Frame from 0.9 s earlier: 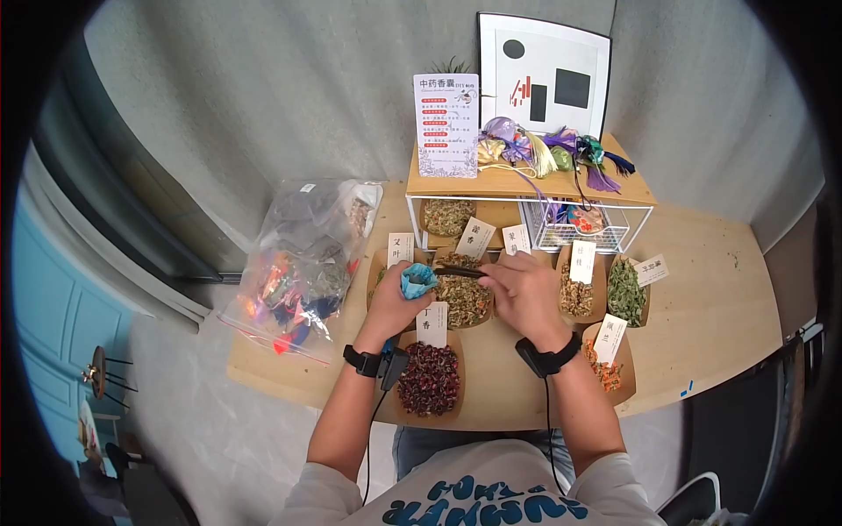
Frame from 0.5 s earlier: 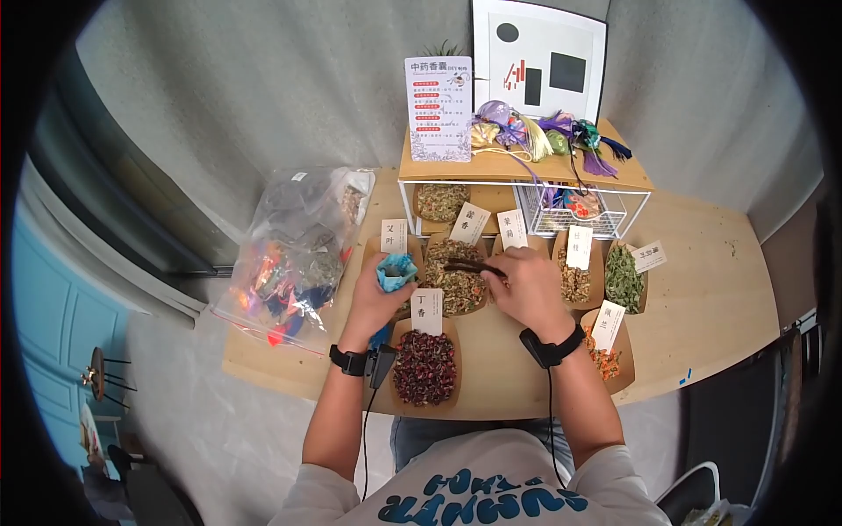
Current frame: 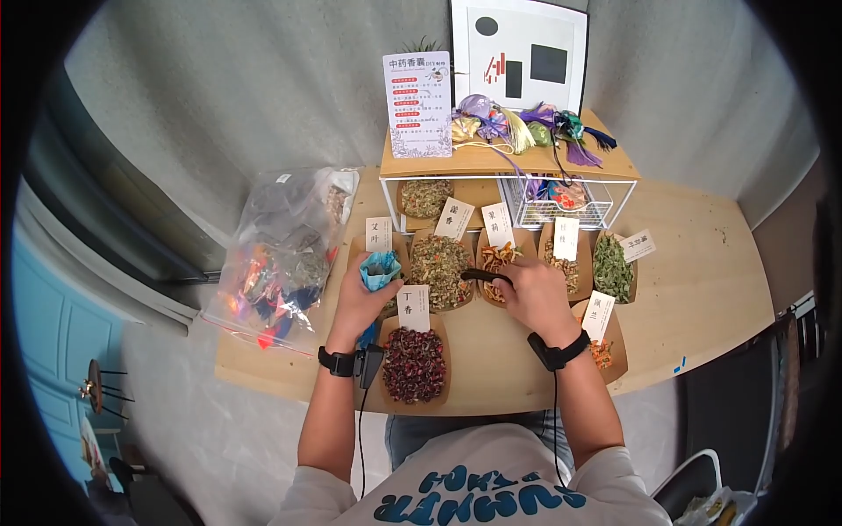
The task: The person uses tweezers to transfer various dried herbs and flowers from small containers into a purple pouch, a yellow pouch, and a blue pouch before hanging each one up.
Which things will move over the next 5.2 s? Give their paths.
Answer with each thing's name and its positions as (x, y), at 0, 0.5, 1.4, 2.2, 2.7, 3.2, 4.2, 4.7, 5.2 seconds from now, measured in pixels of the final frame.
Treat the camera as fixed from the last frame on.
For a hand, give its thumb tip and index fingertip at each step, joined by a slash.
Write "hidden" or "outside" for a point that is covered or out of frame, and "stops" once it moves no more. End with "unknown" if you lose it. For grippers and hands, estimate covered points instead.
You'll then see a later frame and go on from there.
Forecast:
blue drawstring pouch: (379, 272) (382, 272) (397, 272) (381, 274) (389, 272) (396, 270) (363, 323) (523, 330) (520, 350)
dark wooden tweezers: (488, 276) (465, 299) (439, 254) (475, 247) (458, 260) (452, 243) (462, 289) (555, 301) (565, 324)
left hand: (399, 282)/(388, 261) (401, 282)/(391, 262) (415, 287)/(401, 262) (402, 286)/(390, 267) unknown
right hand: (499, 284)/(506, 282) (478, 303)/(485, 301) (464, 258)/(467, 249) (485, 254)/(495, 253) (470, 266)/(475, 263) (474, 252)/(474, 244) (447, 333)/(442, 283) (525, 332)/(537, 321) (554, 339)/(556, 342)

